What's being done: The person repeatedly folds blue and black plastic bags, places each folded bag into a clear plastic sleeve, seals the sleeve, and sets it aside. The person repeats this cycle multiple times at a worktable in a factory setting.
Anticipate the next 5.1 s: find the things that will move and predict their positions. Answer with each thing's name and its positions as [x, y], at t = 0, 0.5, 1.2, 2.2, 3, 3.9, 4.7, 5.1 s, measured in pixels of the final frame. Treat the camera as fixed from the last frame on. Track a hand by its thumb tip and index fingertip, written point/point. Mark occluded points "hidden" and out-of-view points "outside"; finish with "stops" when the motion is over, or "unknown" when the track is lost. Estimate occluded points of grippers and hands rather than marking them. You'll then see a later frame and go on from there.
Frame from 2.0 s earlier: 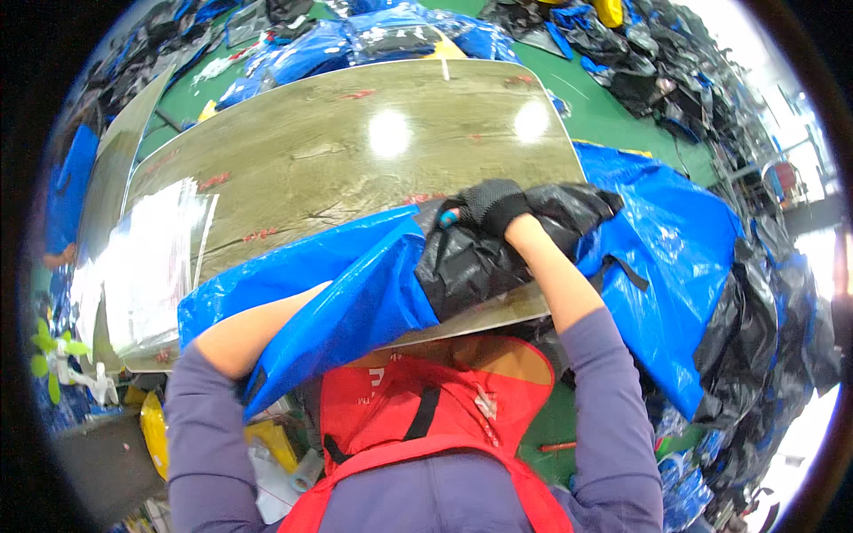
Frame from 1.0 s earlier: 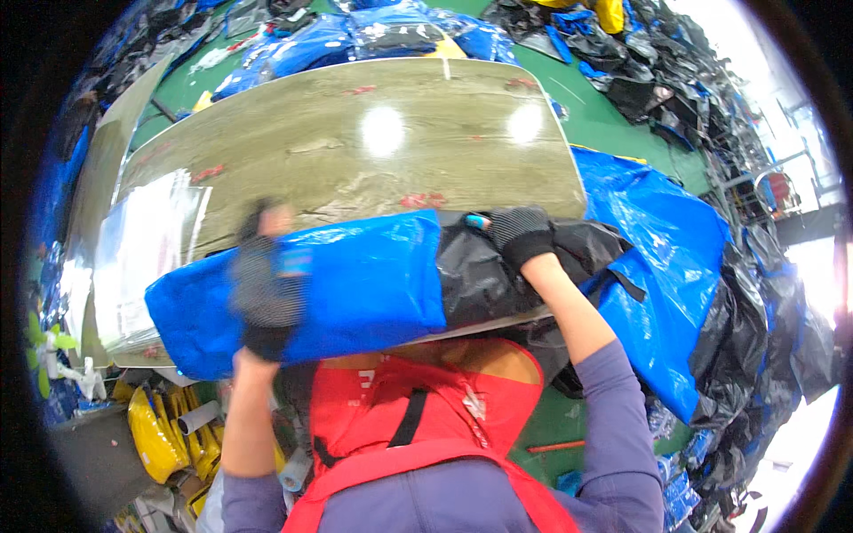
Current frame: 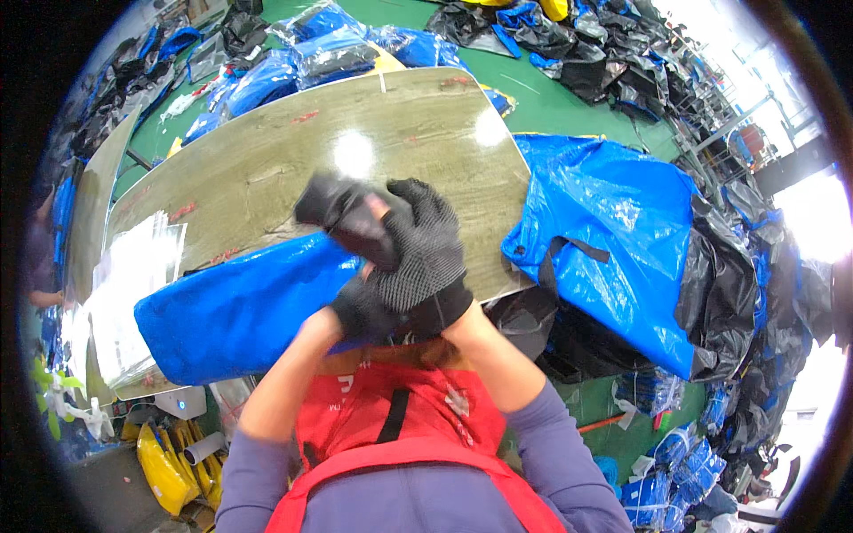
blue and black plastic bag: [300, 293] [288, 312] [290, 322] [372, 282] [387, 256] [412, 297] [318, 366] [315, 368]
clear plastic sleeve: hidden hidden hidden hidden [126, 305] [240, 264] [263, 258] [274, 242]
left hand: [413, 319]/[414, 286] [330, 296]/[319, 260] [173, 383]/[185, 372] [420, 233]/[426, 200] [191, 275]/[177, 258] [288, 282]/[281, 277] [272, 344]/[268, 327] [240, 326]/[224, 314]
right hand: [368, 278]/[371, 214] [339, 269]/[363, 222] [279, 331]/[267, 301] [403, 314]/[416, 246] [431, 248]/[431, 239] [445, 270]/[444, 258] [361, 279]/[362, 282] [346, 307]/[361, 302]

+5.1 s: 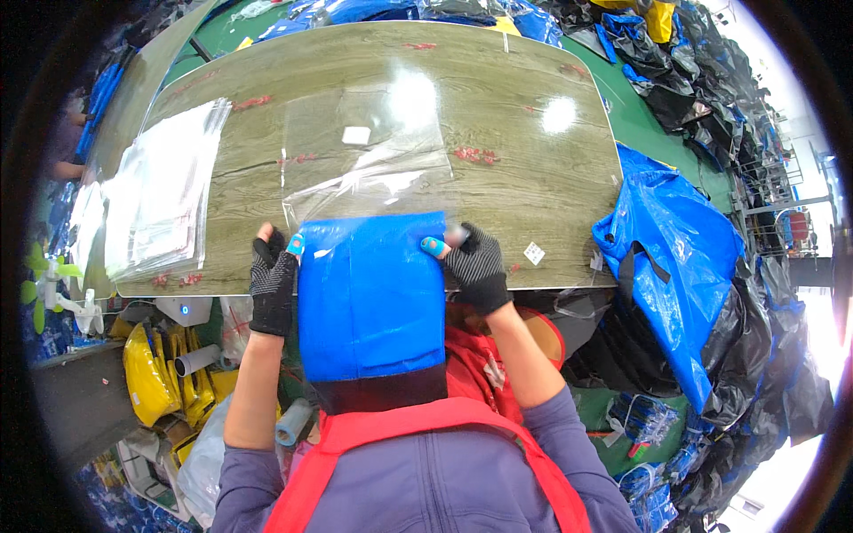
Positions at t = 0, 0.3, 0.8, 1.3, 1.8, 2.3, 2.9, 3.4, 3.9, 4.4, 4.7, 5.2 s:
blue and black plastic bag: [373, 306] [371, 319] [425, 315] [423, 319] [427, 320] [431, 328] [411, 334] [431, 335] [410, 331] [439, 341] [405, 295] [395, 299]
clear plastic sleeve: [367, 160] [381, 216] [432, 224] [424, 254] [437, 273] [437, 270] [424, 280] [431, 303] [410, 326] [439, 344] [405, 318] [390, 305]
left hand: [297, 241]/[277, 223] [325, 280]/[319, 263] [377, 344]/[360, 315] [347, 334]/[344, 322] [381, 400]/[361, 332] [390, 372]/[384, 320] [367, 353]/[364, 309] [352, 327]/[361, 319] [370, 357]/[368, 312] [372, 351]/[377, 302] [354, 273]/[332, 206] [340, 240]/[344, 246]
right hand: [431, 251]/[440, 250] [458, 286]/[456, 277] [475, 344]/[478, 317] [475, 356]/[467, 346] [457, 395]/[464, 354] [473, 375]/[467, 337] [461, 354]/[456, 341] [464, 347]/[455, 329] [452, 353]/[450, 326] [514, 242]/[485, 240] [466, 262]/[462, 256] [489, 245]/[494, 244]

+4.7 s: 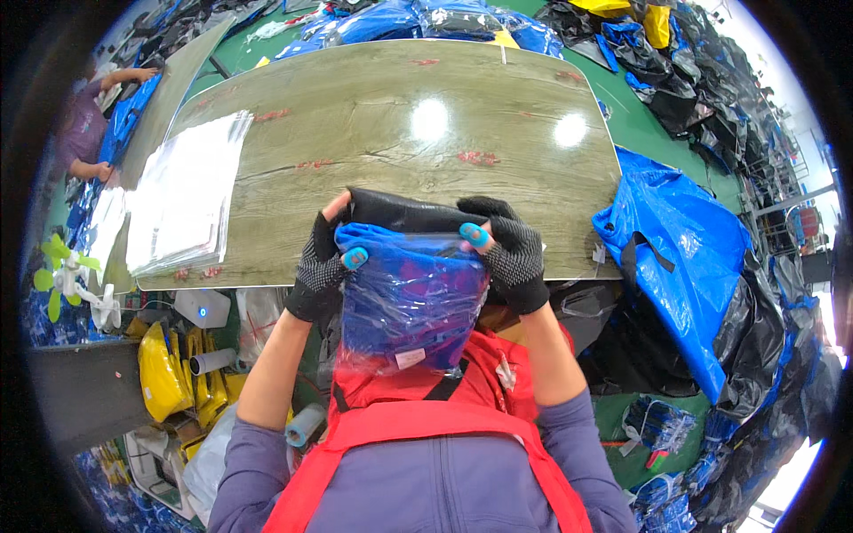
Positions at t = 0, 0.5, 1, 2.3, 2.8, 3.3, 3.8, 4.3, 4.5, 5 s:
blue and black plastic bag: [411, 280] [400, 280] [406, 302] [411, 276] [408, 301] [403, 292] [403, 294] [403, 284] [402, 298] [386, 297]
clear plastic sleeve: [411, 301] [396, 285] [402, 303] [411, 259] [409, 284] [402, 275] [403, 280] [403, 280] [403, 295] [388, 291]
blue and black plastic bag: [686, 264] [686, 264] [686, 264] [686, 264] [686, 264] [686, 264] [686, 264] [686, 264] [686, 264] [713, 278]
thin adhesive backing strip: hidden hidden hidden hidden hidden hidden [518, 78] [588, 156] stops
left hand: [364, 259]/[346, 201] [350, 223]/[354, 231] [348, 239]/[363, 222] [337, 198]/[355, 201] [369, 219]/[376, 208] [341, 169]/[358, 170] [338, 178]/[356, 179] [296, 217]/[330, 215] [304, 274]/[317, 265] [342, 250]/[341, 219]
right hand: [466, 246]/[464, 243] [488, 231]/[493, 232] [485, 243]/[493, 235] [413, 149]/[403, 150] [460, 222]/[461, 229] [395, 181]/[387, 164] [497, 62]/[496, 71] [505, 230]/[480, 209] [502, 295]/[473, 274] [587, 266]/[602, 249]

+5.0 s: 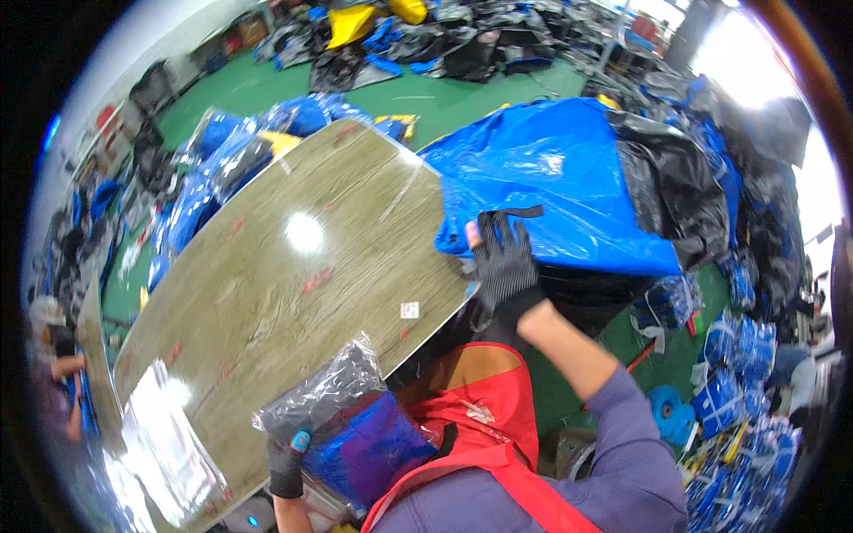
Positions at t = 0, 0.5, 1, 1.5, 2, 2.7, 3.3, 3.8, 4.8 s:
blue and black plastic bag: [580, 187] [329, 299] [258, 424] [259, 405] [259, 411] [302, 384] [284, 320] [304, 336] [289, 320]
left hand: [290, 424]/[275, 399] [188, 302]/[201, 288] [223, 424]/[225, 421] [233, 428]/[249, 424] [244, 427]/[241, 425] [198, 440]/[179, 430] [414, 373]/[398, 326] [407, 308]/[382, 254] [152, 288]/[139, 284]
right hand: [473, 279]/[473, 254] [374, 517]/[336, 511] [347, 234]/[345, 205] [409, 187]/[430, 165] [408, 193]/[447, 162] [475, 199]/[480, 192] [329, 135]/[335, 131] [479, 256]/[494, 265] [395, 257]/[369, 224]

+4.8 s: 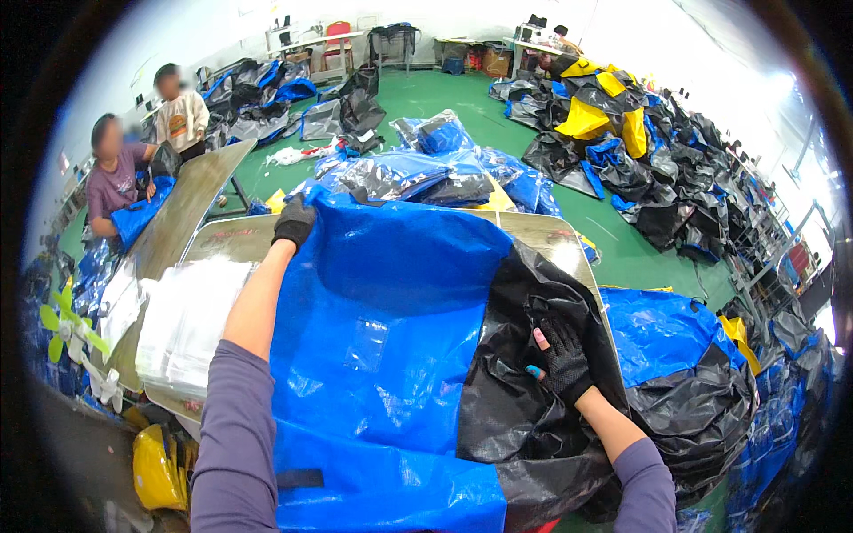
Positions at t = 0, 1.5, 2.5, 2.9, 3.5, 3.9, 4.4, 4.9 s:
blue and black plastic bag: [433, 360] [431, 389] [388, 387] [425, 397] [437, 382] [444, 425] [465, 438] [455, 431]
left hand: [305, 207]/[295, 191] [523, 456]/[564, 406] [216, 477]/[201, 446] outside [478, 387]/[489, 351] [295, 330]/[293, 311] [351, 424]/[357, 368] [439, 397]/[447, 351]
right hand: [532, 367]/[537, 329] [619, 410]/[637, 375] [537, 412]/[539, 362] [496, 323]/[506, 284] [540, 297]/[564, 270] [561, 404]/[535, 396] [561, 399]/[578, 349] [586, 349]/[592, 334]

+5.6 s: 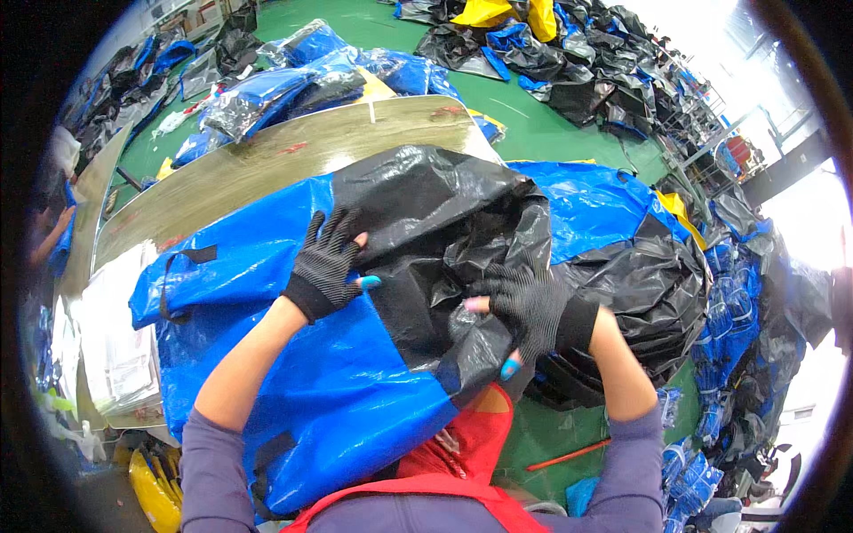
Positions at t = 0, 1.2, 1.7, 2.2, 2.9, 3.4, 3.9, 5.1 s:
blue and black plastic bag: [346, 306] [315, 296] [350, 290] [362, 286] [378, 321] [368, 333] [339, 335] [351, 319]
left hand: [374, 279]/[375, 232] [159, 366]/[137, 354] [205, 306]/[190, 306] [300, 310]/[306, 269] [422, 329]/[451, 309] [309, 375]/[321, 362] [197, 399]/[191, 395] [445, 323]/[431, 267]
right hand: [500, 350]/[477, 302] [454, 268]/[475, 267] [460, 279]/[472, 273] [494, 275]/[509, 232] [486, 315]/[495, 289] [449, 246]/[453, 232] [443, 245]/[467, 242] [543, 277]/[551, 266]

